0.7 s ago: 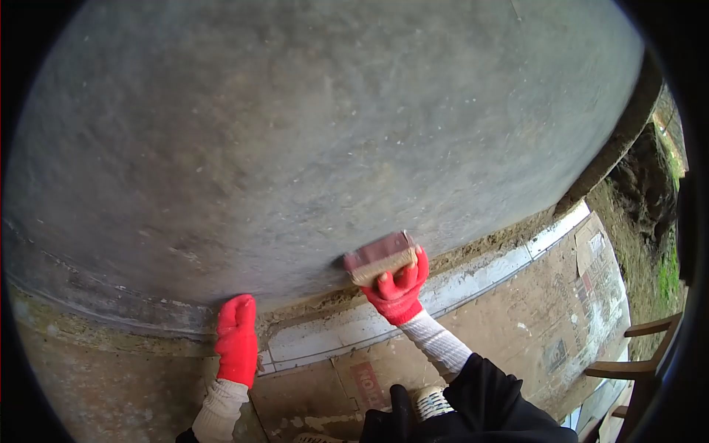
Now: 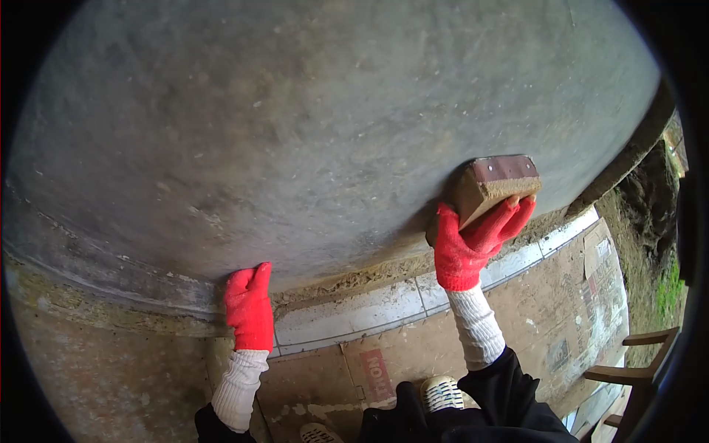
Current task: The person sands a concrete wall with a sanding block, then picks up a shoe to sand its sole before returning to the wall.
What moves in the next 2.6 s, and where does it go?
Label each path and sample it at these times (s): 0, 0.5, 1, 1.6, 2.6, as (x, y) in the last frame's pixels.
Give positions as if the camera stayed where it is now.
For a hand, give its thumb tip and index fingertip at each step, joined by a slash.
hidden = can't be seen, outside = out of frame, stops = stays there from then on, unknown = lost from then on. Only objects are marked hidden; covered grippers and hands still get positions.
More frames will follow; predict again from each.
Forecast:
wooden sanding block with reddish-brown sandpaper: (494, 188) (500, 205) (399, 246) (373, 210) (369, 251)
left hand: (265, 265)/(265, 273) (272, 267)/(267, 271) (279, 272)/(266, 273) (282, 271)/(265, 272) (326, 305)/(310, 289)
right hand: (440, 211)/(514, 200) (469, 209)/(527, 207) (364, 247)/(408, 245) (327, 238)/(367, 225) (343, 259)/(361, 256)

